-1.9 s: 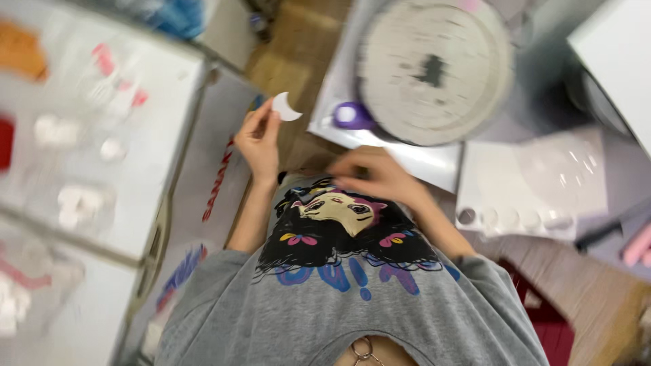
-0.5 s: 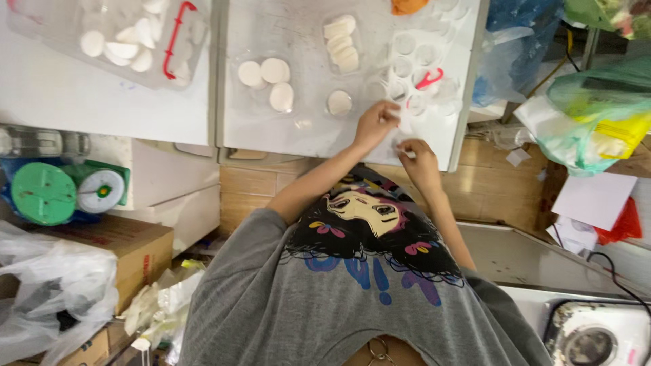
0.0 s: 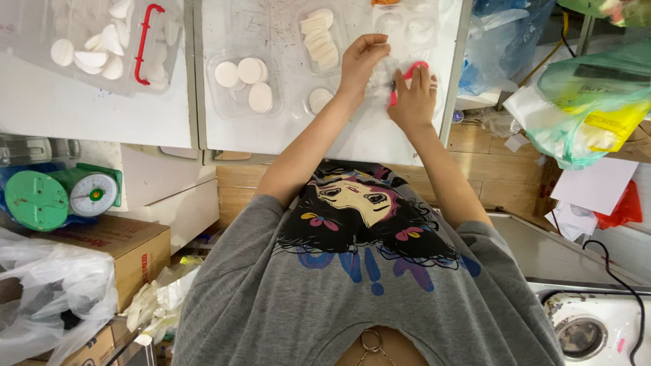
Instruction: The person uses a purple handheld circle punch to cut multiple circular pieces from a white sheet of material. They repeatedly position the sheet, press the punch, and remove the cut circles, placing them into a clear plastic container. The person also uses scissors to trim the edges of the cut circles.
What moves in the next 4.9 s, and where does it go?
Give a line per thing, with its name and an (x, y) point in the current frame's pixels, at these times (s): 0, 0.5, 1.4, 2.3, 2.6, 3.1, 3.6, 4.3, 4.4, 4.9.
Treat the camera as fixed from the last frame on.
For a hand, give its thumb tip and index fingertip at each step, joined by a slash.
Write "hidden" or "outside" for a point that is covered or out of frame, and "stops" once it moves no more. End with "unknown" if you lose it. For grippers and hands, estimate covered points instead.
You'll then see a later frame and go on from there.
white crescent-shaped cutout: hidden (383, 83) (371, 69) (376, 94) (372, 72) (383, 61) (397, 48) (426, 55) (430, 57) (435, 69)
pink-handled scissors: (401, 83) (395, 104) (386, 116) (416, 106) (438, 98) (412, 58) (425, 99) (442, 118) (432, 115) (436, 118)
white lattice scrap of punched sheet: (412, 36) (430, 64) (425, 70) (425, 70) (427, 72) hidden hidden hidden hidden hidden
left hand: (387, 48)/(386, 38) (383, 65)/(382, 58) (365, 75)/(361, 66) (369, 95)/(367, 90) (363, 76)/(362, 65) (332, 108)/(334, 108) (386, 52)/(388, 31) (417, 57)/(421, 31) (420, 58)/(425, 32) (426, 70)/(432, 46)
right hand: (395, 108)/(399, 71) (408, 106)/(404, 95) (394, 130)/(398, 107) (410, 119)/(413, 116) (425, 107)/(430, 105) (403, 78)/(425, 69) (410, 118)/(410, 100) (420, 127)/(422, 104) (411, 136)/(411, 106) (408, 137)/(413, 110)

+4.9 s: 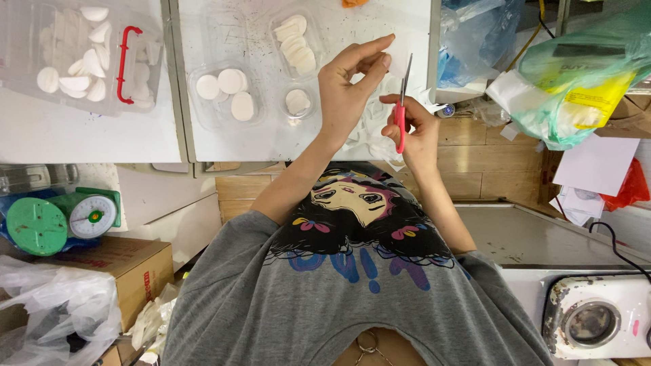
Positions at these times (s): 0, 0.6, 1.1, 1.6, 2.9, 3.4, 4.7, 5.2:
white crescent-shaped cutout: (396, 59) (397, 74) (372, 89) (302, 91) hidden hidden hidden hidden
pink-handled scissors: (401, 107) (398, 108) (379, 111) (369, 134) (377, 76) stops
left hand: (387, 61)/(389, 37) (386, 78)/(389, 58) (363, 93)/(364, 77) (297, 98)/(295, 90) (279, 155)/(282, 151) (316, 235)/(327, 232) outside outside
right hand: (379, 129)/(384, 103) (375, 127)/(381, 108) (361, 125)/(366, 121) (356, 148)/(366, 132) (371, 101)/(376, 89) (367, 246)/(375, 240) outside outside

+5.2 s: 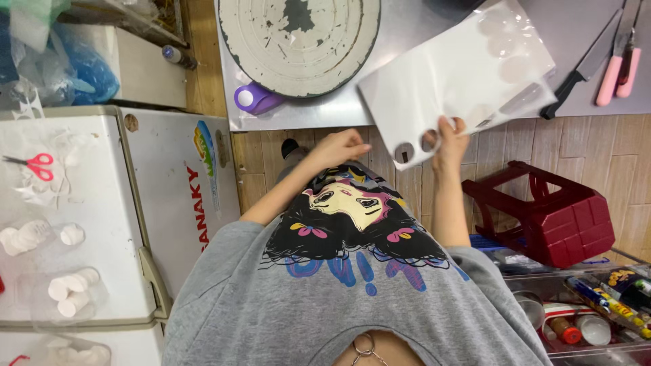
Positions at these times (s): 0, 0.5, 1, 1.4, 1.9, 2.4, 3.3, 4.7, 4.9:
purple circle punch: (255, 98) (255, 98) (255, 98) (255, 98) (255, 98) (263, 96) outside outside outside
large white sheet with holes along its edges: (453, 86) (400, 103) (368, 123) (344, 136) (348, 124) (387, 83) (320, 10) outside outside
left hand: (369, 146)/(361, 146) (337, 41)/outside (277, 56)/(296, 15) (276, 71)/(289, 53) (279, 70)/(279, 46) (268, 105)/(248, 86) (262, 2)/outside outside outside
right hand: (444, 118)/(445, 117) (428, 126)/(429, 122) (438, 130)/(436, 102) (416, 125)/(434, 103) (378, 111)/(381, 105) (406, 82)/(414, 72) (362, 41)/(364, 41) (319, 30)/(321, 33) (321, 31)/(324, 36)

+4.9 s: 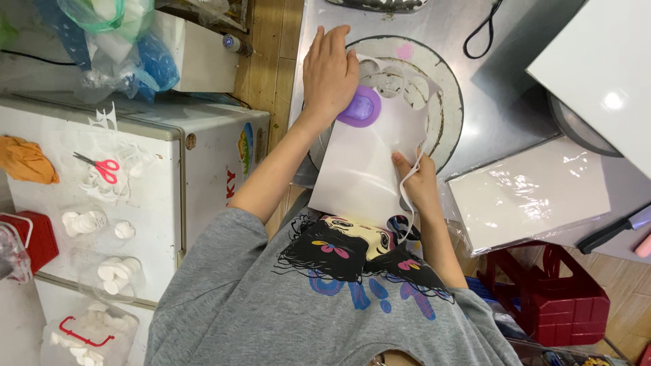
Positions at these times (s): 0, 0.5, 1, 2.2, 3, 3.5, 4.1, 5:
large white sheet with holes along its edges: (374, 142) (377, 144) (369, 141) (389, 118) (394, 119) (391, 118) (402, 98) (409, 95)
left hand: (350, 53)/(344, 28) (352, 55)/(345, 28) (343, 57)/(344, 33) (364, 43)/(353, 24) (369, 46)/(361, 25) (358, 41)/(360, 32) (380, 38)/(367, 25) (378, 38)/(364, 41)
right hand: (394, 155)/(395, 153) (395, 153)/(396, 152) (394, 154)/(394, 151) (411, 123)/(412, 115) (411, 128)/(412, 123) (410, 127)/(411, 123) (426, 101)/(431, 93) (431, 98)/(435, 86)

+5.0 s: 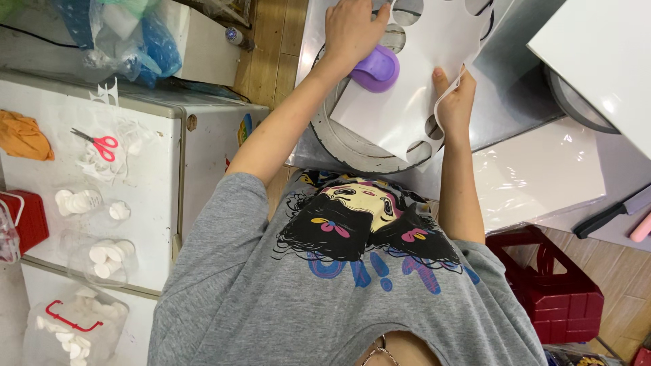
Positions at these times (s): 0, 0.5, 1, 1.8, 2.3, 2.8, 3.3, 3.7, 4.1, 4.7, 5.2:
large white sheet with holes along its edges: (415, 66) (416, 68) (419, 67) (416, 69) (431, 49) (435, 39) (437, 41) (440, 35) (472, 51) (460, 79) (460, 76)
left hand: (386, 8)/(372, 13) (388, 8)/(373, 15) (389, 8)/outside (377, 12)/(377, 9) (392, 13)/(380, 2) (388, 12)/(377, 4) (385, 15)/(376, 10) (384, 14)/(378, 5) (356, 9)/(362, 10) (369, 25)/(357, 29) (350, 33)/(349, 43)
right hand: (436, 69)/(440, 57) (439, 70)/(443, 60) (440, 71)/(442, 66) (437, 71)/(439, 65) (450, 54)/(455, 48) (456, 41)/(460, 40) (457, 40)/(459, 39) (457, 45)/(464, 41) (486, 68)/(500, 66) (453, 97)/(461, 92) (452, 96)/(460, 91)

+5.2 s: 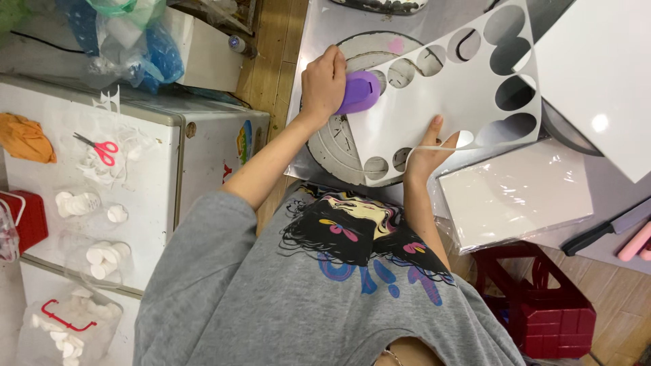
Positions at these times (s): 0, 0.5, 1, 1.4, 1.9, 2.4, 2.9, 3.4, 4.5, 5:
purple circle punch: (356, 91) (363, 92) (350, 93) (350, 93) (373, 84) (372, 85) (373, 84) (374, 84) (381, 84) (382, 82)
large white sheet with holes along its edges: (448, 97) (484, 98) (531, 126) (504, 153) (496, 117) (445, 88) (455, 101) (454, 104) (464, 99) (461, 74)
left hand: (341, 53)/(341, 61) (362, 50)/(354, 35) (401, 103)/(409, 79) (382, 94)/(394, 76) (385, 41)/(360, 14) (378, 32)/(358, 4) (373, 34)/(357, 5) (373, 35)/(360, 8) (383, 39)/(375, 12) (383, 36)/(376, 14)
right hand: (439, 116)/(448, 111) (475, 120)/(487, 120) (510, 151)/(504, 157) (434, 146)/(416, 165) (436, 127)/(427, 132) (406, 110)/(400, 115) (406, 118)/(402, 121) (406, 120)/(400, 125) (416, 108)/(399, 119) (416, 95)/(402, 109)

